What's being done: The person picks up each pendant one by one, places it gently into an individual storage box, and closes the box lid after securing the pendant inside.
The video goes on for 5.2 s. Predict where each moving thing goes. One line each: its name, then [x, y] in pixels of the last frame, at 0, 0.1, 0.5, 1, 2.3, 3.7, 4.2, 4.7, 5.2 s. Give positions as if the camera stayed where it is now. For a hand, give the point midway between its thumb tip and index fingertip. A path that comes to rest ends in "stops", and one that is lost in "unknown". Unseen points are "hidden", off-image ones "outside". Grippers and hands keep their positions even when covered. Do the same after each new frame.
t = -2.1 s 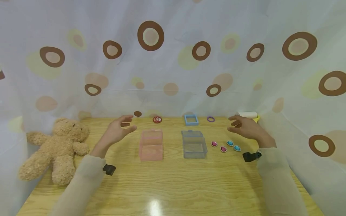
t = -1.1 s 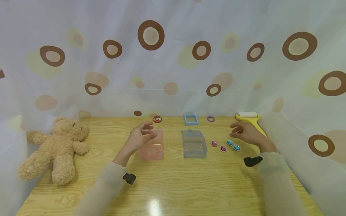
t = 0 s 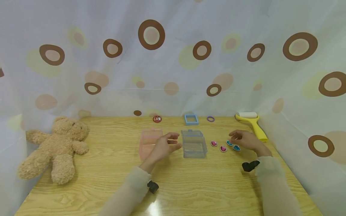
blue gem pendant: [230, 143] [230, 143] [230, 143] [229, 143] [226, 139] [204, 137] [199, 142] [196, 145] [196, 148]
left hand: [185, 138] [186, 140] [188, 142] [190, 143] stops
right hand: [231, 137] [231, 138] [230, 140] [230, 142] [228, 139] [207, 137] [202, 141] [199, 145] [199, 147]

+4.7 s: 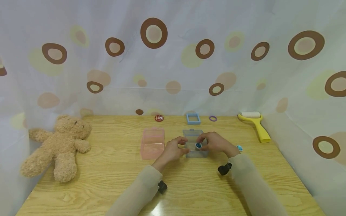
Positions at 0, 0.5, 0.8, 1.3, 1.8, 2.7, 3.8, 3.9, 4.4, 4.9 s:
blue gem pendant: [240, 148] [240, 148] [240, 148] [240, 148] [240, 148] [240, 148] [239, 148] [239, 148] [238, 146] [232, 141]
right hand: [201, 145] [201, 146] [201, 146] [203, 142] [212, 136] [233, 137] [238, 147] [239, 147] [238, 145] [233, 140]

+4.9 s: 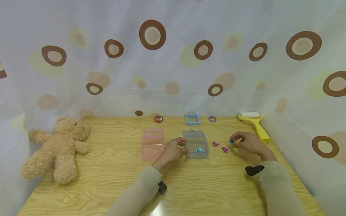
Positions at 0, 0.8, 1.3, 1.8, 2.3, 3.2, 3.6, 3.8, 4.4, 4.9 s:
blue gem pendant: [231, 141] [211, 137] [201, 141] [198, 145] [198, 147] [192, 149] stops
right hand: [233, 141] [213, 138] [203, 141] [200, 145] [201, 147] [204, 140] [208, 135] [210, 134] [215, 133] [217, 136]

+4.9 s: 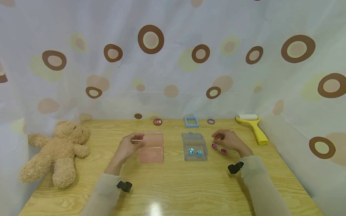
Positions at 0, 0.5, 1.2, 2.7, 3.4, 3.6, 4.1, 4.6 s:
pink gem pendant: [215, 146] [214, 146] [214, 146] [202, 136] [184, 139] [179, 140] [168, 141] [158, 146]
left hand: [151, 137] [149, 142] [149, 145] stops
right hand: [215, 138] [216, 143] [215, 145] [204, 137] [187, 139] [182, 140] [171, 141] [163, 145]

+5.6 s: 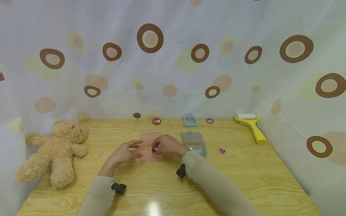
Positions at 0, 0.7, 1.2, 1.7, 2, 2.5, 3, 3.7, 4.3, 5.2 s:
right hand: [158, 149] [158, 150] [159, 146] [168, 139] [178, 137] [193, 133] [205, 134] [220, 142] [223, 149] [222, 148]

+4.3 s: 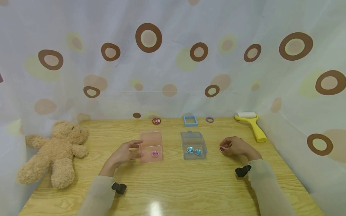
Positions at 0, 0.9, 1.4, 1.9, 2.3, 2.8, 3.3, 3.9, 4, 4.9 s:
pink gem pendant: [222, 149] [221, 148] [220, 147] [217, 142] [211, 137] [199, 136] [187, 135] [173, 139] [170, 139] [154, 148]
right hand: [223, 148] [222, 147] [221, 146] [219, 142] [213, 138] [202, 136] [190, 136] [176, 139] [173, 140] [159, 148]

